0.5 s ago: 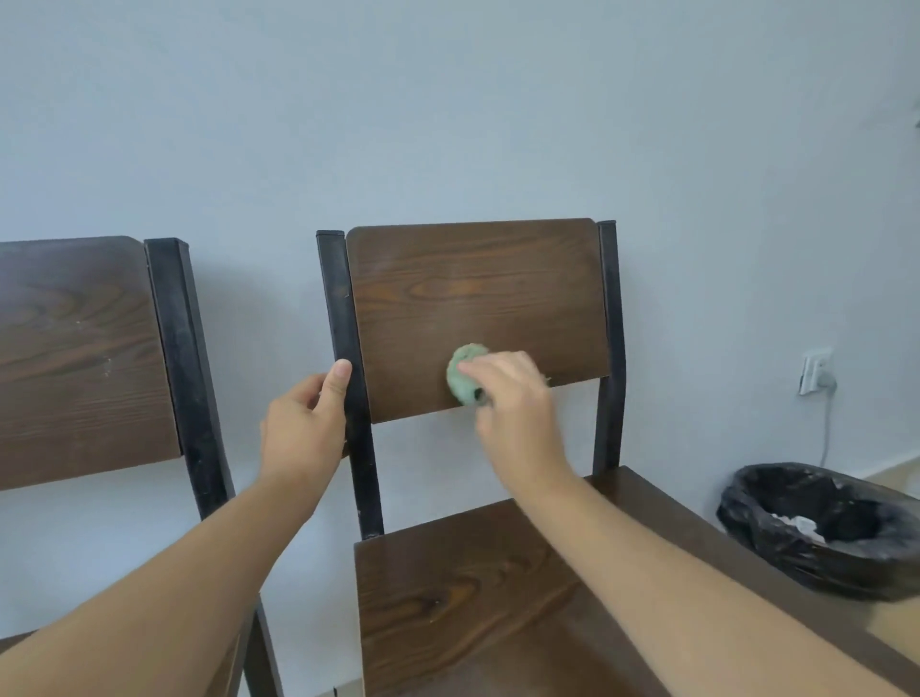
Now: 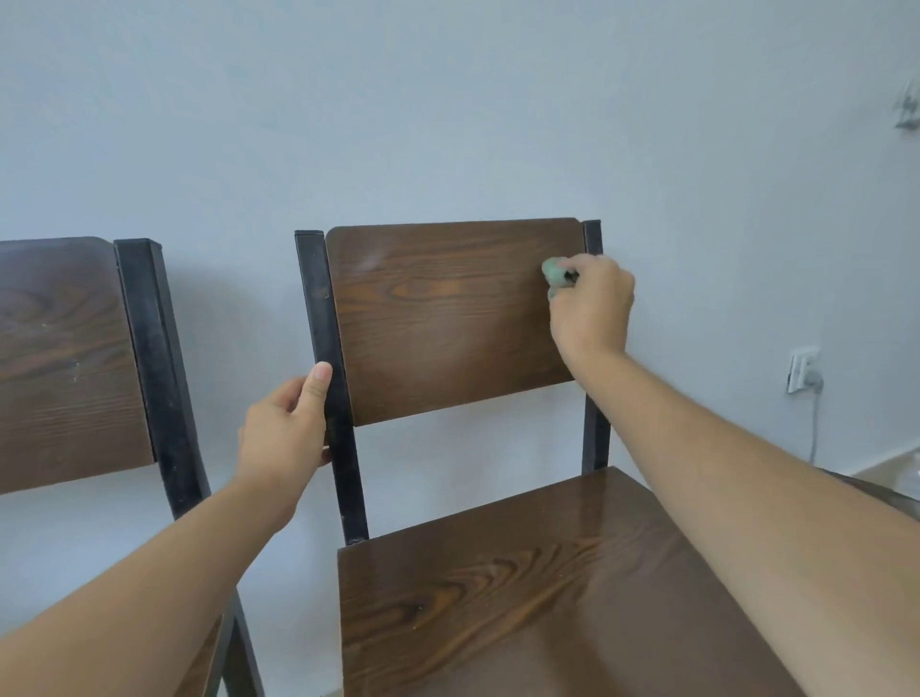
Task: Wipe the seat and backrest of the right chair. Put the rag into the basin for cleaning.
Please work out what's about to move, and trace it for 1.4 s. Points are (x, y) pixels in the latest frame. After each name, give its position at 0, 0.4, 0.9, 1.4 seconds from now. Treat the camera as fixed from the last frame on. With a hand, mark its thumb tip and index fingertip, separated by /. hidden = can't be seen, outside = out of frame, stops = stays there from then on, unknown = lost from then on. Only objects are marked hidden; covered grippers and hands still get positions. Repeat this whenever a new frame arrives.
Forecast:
green rag: (558, 273) (563, 268) (427, 357) outside
left hand: (321, 369)/(340, 383) (325, 358)/(343, 390) (280, 410)/(273, 414) unknown
right hand: (575, 288)/(552, 266) (585, 297)/(563, 271) (469, 370)/(439, 361) outside

